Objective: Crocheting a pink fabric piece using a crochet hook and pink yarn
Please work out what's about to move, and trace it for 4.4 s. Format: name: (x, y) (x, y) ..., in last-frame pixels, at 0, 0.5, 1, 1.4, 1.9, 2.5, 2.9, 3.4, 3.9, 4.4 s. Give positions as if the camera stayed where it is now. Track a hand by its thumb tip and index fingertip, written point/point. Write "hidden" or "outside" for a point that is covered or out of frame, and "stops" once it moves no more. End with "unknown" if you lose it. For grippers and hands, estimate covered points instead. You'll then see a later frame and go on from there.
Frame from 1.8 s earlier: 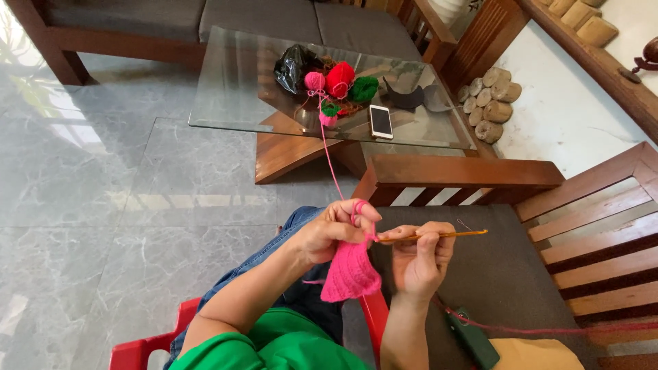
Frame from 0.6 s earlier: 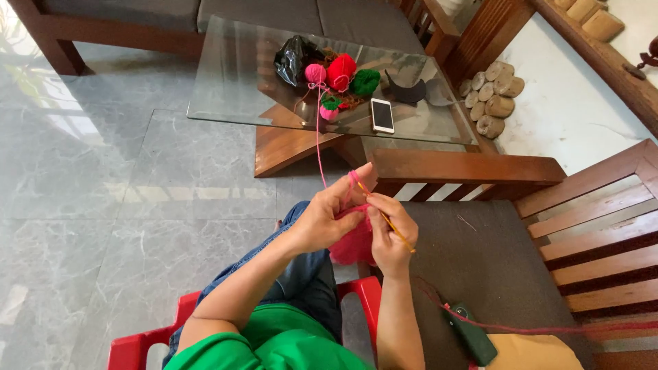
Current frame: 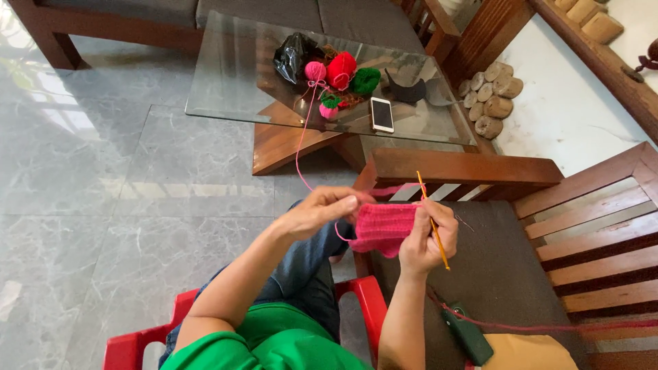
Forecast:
pink crocheted fabric piece: (383, 227) (366, 218) (342, 223) (326, 220) (327, 214) (377, 206) (389, 216) (389, 223) (386, 218) (389, 215)
gold crochet hook: (433, 220) (409, 220) (359, 196) (364, 199) (364, 201) (432, 199) (444, 213) (447, 217) (442, 216) (439, 218)
left hand: (357, 197)/(371, 199) (347, 182)/(351, 179) (323, 185)/(320, 192) (326, 194)/(318, 207) (313, 185)/(306, 194) (347, 236)/(345, 232) (352, 243)/(347, 237) (365, 216)/(364, 217) (367, 211)/(369, 214) (365, 210)/(370, 211)
right hand: (425, 207)/(426, 205) (404, 207)/(406, 200) (365, 197)/(364, 196) (357, 188)/(357, 187) (359, 188)/(358, 186) (426, 189)/(429, 186) (440, 200)/(444, 197) (442, 203)/(447, 200) (437, 203)/(440, 199) (438, 206)/(440, 199)

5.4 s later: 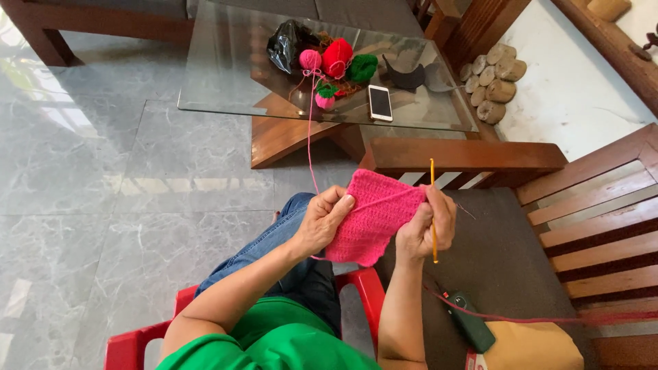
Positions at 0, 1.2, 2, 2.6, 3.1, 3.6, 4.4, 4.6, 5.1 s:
pink crocheted fabric piece: (374, 216) (386, 224) (373, 238) (354, 242) (370, 223) (359, 216) (347, 220) stops
gold crochet hook: (434, 211) (433, 215) (419, 222) (392, 222) (415, 222) (394, 221) (408, 214) (398, 205) (396, 213)
left hand: (353, 194)/(358, 200) (351, 214)/(326, 218) (363, 209)/(345, 223) (352, 179)/(359, 159) (387, 248)/(356, 172) (358, 201)/(344, 150) (368, 218)/(347, 151) (363, 223)/(338, 145) (364, 229)/(339, 148)
right hand: (427, 201)/(431, 187) (430, 201)/(429, 190) (409, 207)/(405, 195) (382, 208)/(377, 199) (409, 207)/(410, 196) (389, 209)/(390, 198) (403, 211)/(399, 199) (399, 206)/(390, 196) (396, 215)/(385, 204)

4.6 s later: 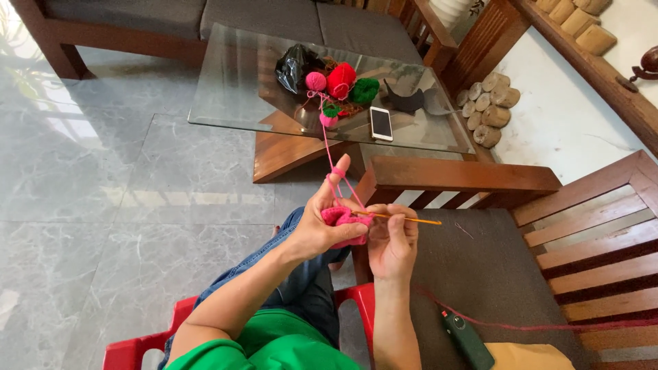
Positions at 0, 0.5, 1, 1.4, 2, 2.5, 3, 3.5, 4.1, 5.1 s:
pink crocheted fabric piece: (347, 225) (347, 227) (340, 226) (337, 225) (339, 225) (340, 225) (343, 234) (342, 231) (352, 229) (362, 224)
gold crochet hook: (398, 218) (396, 225) (407, 214) (413, 219) (417, 227) (417, 231) (417, 221) (409, 234) (399, 224) (403, 231)
left hand: (365, 233)/(342, 159) (365, 239)/(343, 161) (359, 238)/(352, 167) (358, 235)/(357, 173) (365, 237)/(366, 177) (363, 233)/(365, 177) (362, 240)/(355, 171) (359, 234)/(346, 160) (369, 237)/(335, 162) (376, 228)/(316, 177)
right hand: (399, 218)/(390, 209) (396, 227)/(386, 216) (410, 214)/(394, 217) (410, 218)/(396, 221) (411, 222)/(399, 223) (407, 225)/(397, 226) (411, 218)/(400, 221) (390, 226)/(389, 226) (392, 216)/(387, 215) (391, 217)/(394, 212)

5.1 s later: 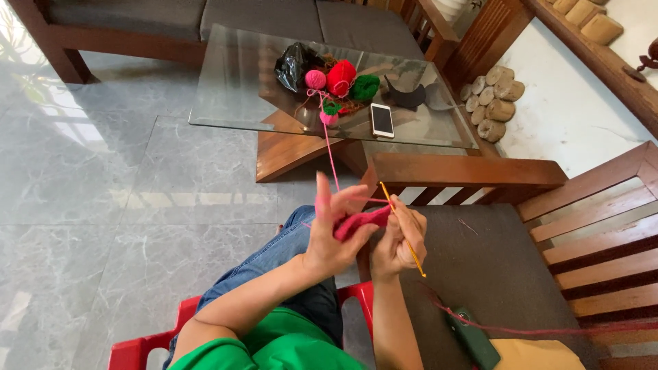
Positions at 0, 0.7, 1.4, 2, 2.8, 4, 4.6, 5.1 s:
pink crocheted fabric piece: (361, 223) (346, 238) (332, 228) (341, 216) (347, 218) (339, 238) (343, 228) (349, 238)
gold crochet hook: (403, 229) (409, 215) (414, 223) (374, 241) (410, 226) (416, 219) (415, 238) (395, 246)
left hand: (376, 226)/(314, 176) (368, 234)/(339, 158) (357, 231)/(350, 163) (355, 206)/(341, 168) (365, 212)/(339, 158) (362, 241)/(350, 157) (358, 225)/(353, 164) (363, 216)/(349, 176)
right hand: (390, 215)/(394, 210) (413, 213)/(404, 212) (399, 219)/(395, 222) (360, 222)/(364, 217) (396, 212)/(396, 216) (411, 219)/(405, 221) (393, 231)/(388, 229) (377, 227)/(374, 216)

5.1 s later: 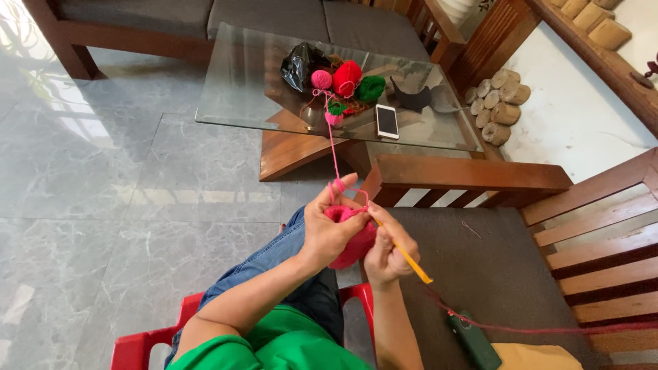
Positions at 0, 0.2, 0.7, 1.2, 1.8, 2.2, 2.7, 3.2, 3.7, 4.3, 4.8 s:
pink crocheted fabric piece: (353, 237) (356, 238) (348, 245) (340, 240) (361, 230) (352, 225) (349, 246) (344, 248) (344, 260) (364, 252) (397, 272)
gold crochet hook: (399, 247) (406, 248) (393, 240) (426, 242) (403, 232) (385, 230) (402, 226) (423, 235) (412, 224) (424, 225) (454, 245)
left hand: (367, 216)/(354, 176) (374, 218)/(356, 177) (372, 231)/(348, 164) (365, 236)/(360, 168) (379, 235)/(369, 179) (368, 221)/(357, 174) (368, 236)/(364, 175) (367, 230)/(378, 187) (362, 237)/(376, 203) (357, 225)/(356, 221) (350, 229)/(338, 242)
right hand: (382, 227)/(379, 217) (389, 228)/(387, 224) (382, 232)/(384, 228) (416, 234)/(411, 237) (389, 224)/(392, 223) (370, 218)/(373, 219) (395, 220)/(395, 223) (413, 232)/(411, 233) (408, 223)/(408, 223) (417, 225)/(416, 224) (460, 245)/(451, 245)

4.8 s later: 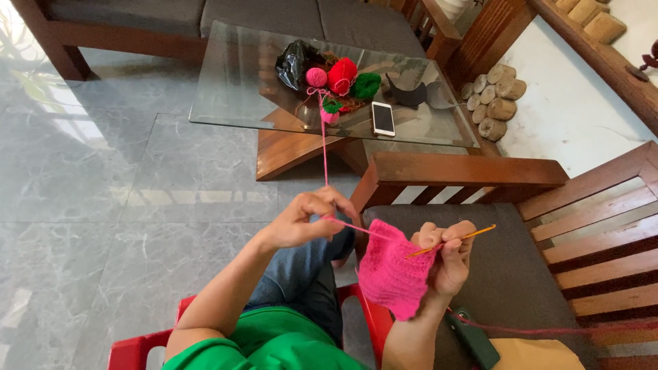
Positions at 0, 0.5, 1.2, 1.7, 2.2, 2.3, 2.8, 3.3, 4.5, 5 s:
pink crocheted fabric piece: (394, 269) (351, 268) (342, 268) (335, 277) (335, 273) (336, 273) (342, 268) (326, 282) (357, 247) (358, 260)
gold crochet hook: (450, 242) (399, 238) (389, 255) (412, 234) (419, 239) (422, 243) (430, 244) (422, 245) (408, 223) (415, 233)
left hand: (346, 227)/(334, 241) (351, 278)/(348, 162) (376, 244)/(341, 160) (362, 253)/(351, 159) (361, 224)/(351, 157) (361, 222)/(350, 158) (366, 247)/(350, 166) (357, 246)/(373, 185) (374, 238)/(350, 162) (378, 237)/(374, 184)
right hand: (456, 241)/(447, 241) (397, 239)/(393, 240) (376, 245)/(380, 245) (407, 233)/(403, 232) (412, 239)/(409, 238) (411, 241)/(408, 239) (417, 242)/(416, 239) (417, 246)/(413, 243) (403, 219)/(402, 219) (411, 231)/(409, 226)

